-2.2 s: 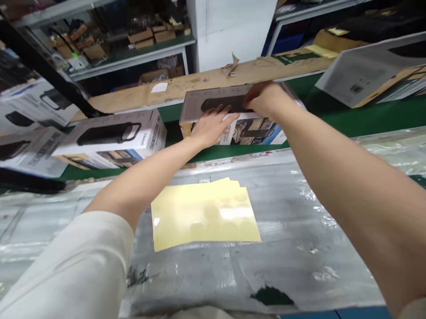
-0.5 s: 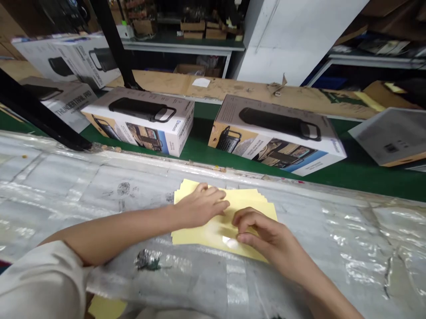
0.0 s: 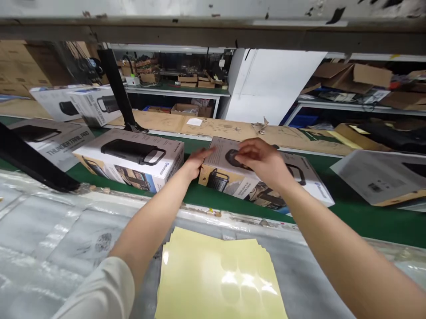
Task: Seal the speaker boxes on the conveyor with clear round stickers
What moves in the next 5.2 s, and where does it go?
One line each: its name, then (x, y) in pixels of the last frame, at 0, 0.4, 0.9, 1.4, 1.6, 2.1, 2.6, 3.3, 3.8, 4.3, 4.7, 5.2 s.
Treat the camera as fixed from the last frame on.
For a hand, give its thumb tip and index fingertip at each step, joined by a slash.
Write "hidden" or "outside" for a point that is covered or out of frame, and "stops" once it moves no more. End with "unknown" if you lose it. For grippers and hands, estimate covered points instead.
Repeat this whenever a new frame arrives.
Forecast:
stack of yellow sticker sheets: (218, 282) (218, 282) (218, 282) (218, 282) (218, 282) (217, 277) (217, 275) stops
printed speaker box: (263, 175) (264, 176) (256, 174) (250, 169) (249, 172) (251, 182) (251, 182) (237, 170) (229, 173) (222, 174) (218, 172) (217, 167)
left hand: (218, 150)/(212, 148) (212, 155)/(213, 150) (208, 155)/(208, 150) (207, 153)/(207, 146) (206, 152)/(203, 149) (217, 261)/(227, 258) (215, 264)/(226, 268) (233, 134)/(236, 133) (218, 140)/(217, 144) (215, 141)/(214, 144) (212, 141)/(216, 139) (220, 146)/(218, 145)
right hand: (233, 157)/(239, 148) (206, 143)/(207, 137) (209, 150)/(200, 152) (248, 189)/(230, 182) (241, 266)/(230, 267) (231, 279)/(227, 289) (236, 286)/(230, 294) (291, 259)/(279, 247) (229, 138)/(229, 132) (228, 143)/(219, 136) (218, 142)/(216, 135) (269, 262)/(257, 239)

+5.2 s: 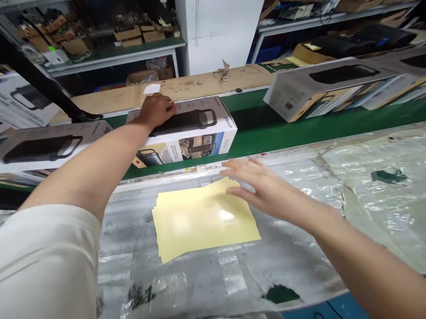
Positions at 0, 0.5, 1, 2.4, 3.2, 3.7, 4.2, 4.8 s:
printed speaker box: (183, 131) (175, 134) (175, 134) (153, 135) (148, 137) (145, 139) (139, 143) (121, 165)
left hand: (175, 107)/(175, 107) (198, 195)/(201, 193) (200, 213)/(205, 208) (204, 120)/(194, 107) (198, 124)/(197, 111) (197, 122)/(199, 120) (200, 128)/(190, 139) (202, 224)/(201, 203)
right hand: (228, 188)/(218, 176) (215, 230)/(213, 235) (218, 234)/(211, 241) (203, 108)/(210, 100) (189, 113)/(196, 112) (186, 123)/(194, 129) (234, 180)/(237, 178) (227, 198)/(220, 190)

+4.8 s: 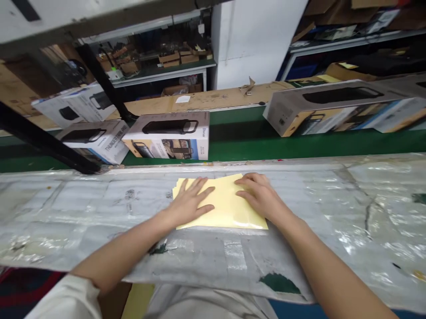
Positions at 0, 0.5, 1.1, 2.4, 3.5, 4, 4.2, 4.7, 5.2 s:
stack of yellow sticker sheets: (220, 202) (223, 209) (231, 237) (215, 201) (211, 199) (213, 200) (212, 200) (217, 203) (217, 201)
left hand: (215, 204)/(216, 189) (203, 208)/(197, 181) (184, 240)/(181, 224) (191, 218)/(189, 197) unknown
right hand: (241, 189)/(235, 183) (229, 197)/(232, 179) (254, 241)/(262, 200) (247, 212)/(245, 189) (219, 183)/(212, 184) (219, 182)/(211, 183) (219, 183)/(212, 185) (218, 180)/(215, 187) (215, 181)/(211, 185)

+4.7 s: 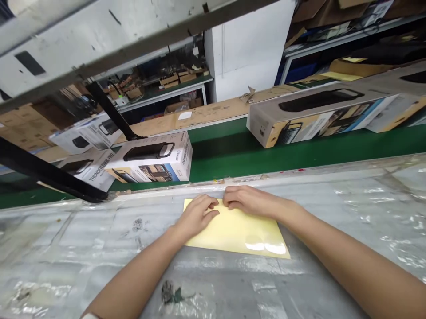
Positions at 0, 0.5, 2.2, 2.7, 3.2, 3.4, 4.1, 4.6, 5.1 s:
stack of yellow sticker sheets: (233, 229) (231, 225) hidden (227, 225) (226, 225) (226, 225) (227, 225) (230, 227) (232, 217)

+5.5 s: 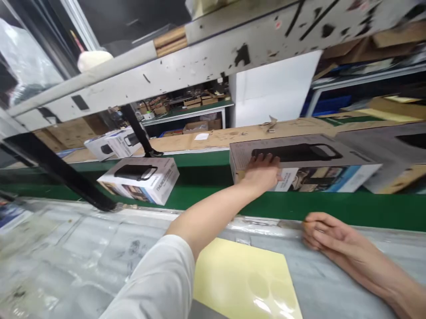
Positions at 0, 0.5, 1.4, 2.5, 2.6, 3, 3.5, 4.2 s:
stack of yellow sticker sheets: (243, 282) (243, 282) (243, 282) (232, 284) (231, 281) (229, 274) (227, 267) (227, 267)
printed speaker box: (300, 164) (262, 173) (250, 176) (193, 186) (193, 186) (193, 186) (193, 186) (226, 175)
left hand: (276, 177)/(274, 159) (247, 184)/(244, 169) (240, 186)/(245, 169) (237, 270)/(237, 260) unknown
right hand: (308, 227)/(302, 222) (269, 190)/(266, 186) (249, 172)/(254, 167) unknown

